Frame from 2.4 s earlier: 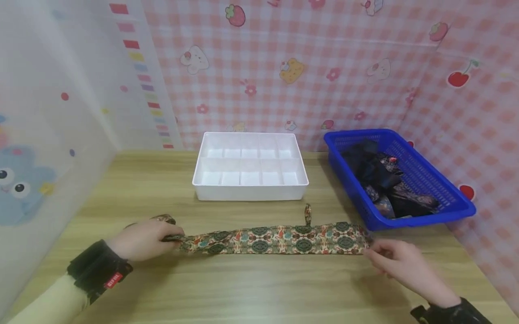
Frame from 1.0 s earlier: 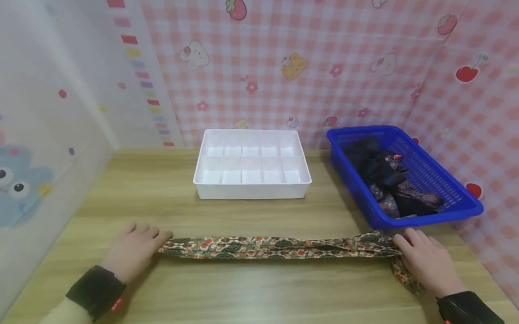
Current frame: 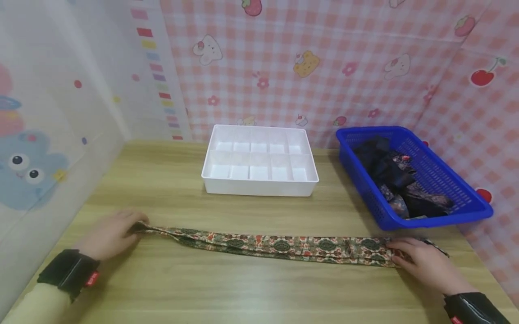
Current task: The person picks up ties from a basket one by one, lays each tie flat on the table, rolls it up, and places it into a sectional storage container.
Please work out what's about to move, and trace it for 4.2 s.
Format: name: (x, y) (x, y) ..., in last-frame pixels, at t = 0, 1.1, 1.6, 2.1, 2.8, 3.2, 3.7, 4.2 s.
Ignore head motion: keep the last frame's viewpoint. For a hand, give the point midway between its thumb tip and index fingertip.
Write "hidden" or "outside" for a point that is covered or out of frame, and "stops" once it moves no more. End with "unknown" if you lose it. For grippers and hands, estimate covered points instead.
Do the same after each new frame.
floral patterned tie: (284, 247) (282, 247) (275, 246) (275, 230) (275, 230) (276, 230) (296, 232) (299, 232)
left hand: (152, 228) (146, 213) (145, 214) (148, 214) (147, 222) (146, 213) (159, 199) (180, 211)
right hand: (380, 249) (386, 234) (384, 240) unknown

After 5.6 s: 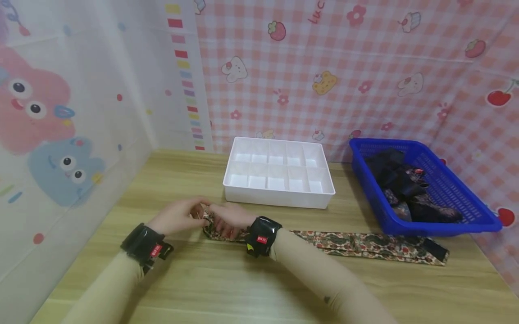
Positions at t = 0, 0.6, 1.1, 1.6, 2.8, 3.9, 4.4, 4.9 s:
floral patterned tie: (323, 242) (328, 242) (326, 241) (326, 242) (331, 241) (327, 242) (341, 241) (338, 242)
left hand: (210, 212) (221, 230) (218, 232) (217, 232) (233, 230) (234, 217) (252, 226) (246, 235)
right hand: (212, 216) (235, 226) (239, 228) (238, 228) (249, 229) (240, 223) (262, 228) (266, 231)

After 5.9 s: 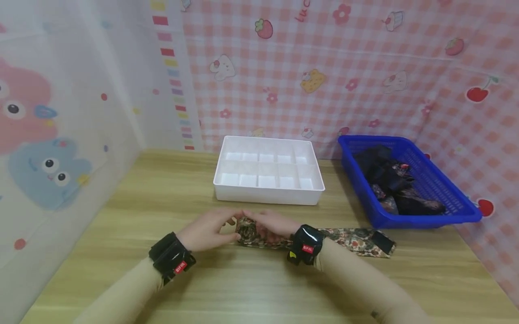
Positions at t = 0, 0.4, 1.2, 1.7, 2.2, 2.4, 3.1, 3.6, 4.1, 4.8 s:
floral patterned tie: (331, 237) (287, 241) (320, 229) (315, 229) (311, 232) (310, 231) (279, 238) (285, 241) (280, 239) (261, 233)
left hand: (242, 222) (254, 232) (255, 239) (253, 238) (244, 225) (245, 222) (263, 226) (266, 236) (252, 225) (244, 214)
right hand: (250, 222) (270, 228) (266, 230) (263, 233) (258, 233) (253, 230) (275, 224) (282, 229) (277, 228) (261, 221)

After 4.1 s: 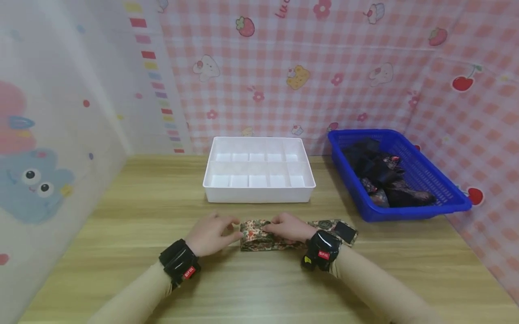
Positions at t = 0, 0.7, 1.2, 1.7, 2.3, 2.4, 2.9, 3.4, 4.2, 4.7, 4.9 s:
floral patterned tie: (272, 239) (252, 234) (268, 232) (285, 234) (287, 234) (287, 234) (268, 231) (249, 229) (278, 227) (287, 230) (283, 227)
left hand: (243, 226) (233, 216) (259, 220) (273, 234) (278, 235) (278, 234) (256, 220) (240, 212) (274, 212) (284, 222) (284, 216)
right hand: (268, 229) (252, 221) (271, 221) (285, 222) (288, 225) (287, 225) (278, 225) (256, 221) (277, 216) (292, 225) (292, 226)

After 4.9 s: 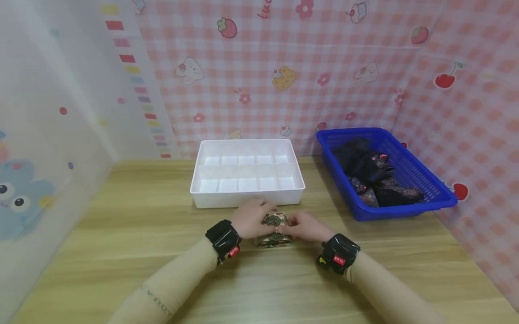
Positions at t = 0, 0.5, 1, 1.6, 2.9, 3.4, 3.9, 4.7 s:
floral patterned tie: (274, 230) (257, 235) (229, 228) (213, 206) (205, 182) (207, 176) stops
black tie: (352, 153) (352, 153) (352, 153) (352, 153) (352, 153) (352, 153) (352, 153) (367, 147)
left hand: (275, 219) (262, 218) (231, 222) (225, 198) (215, 172) (224, 193) (222, 199) (223, 200)
right hand: (282, 229) (270, 229) (270, 220) (275, 218) (276, 219) (322, 166) (361, 161) (382, 139)

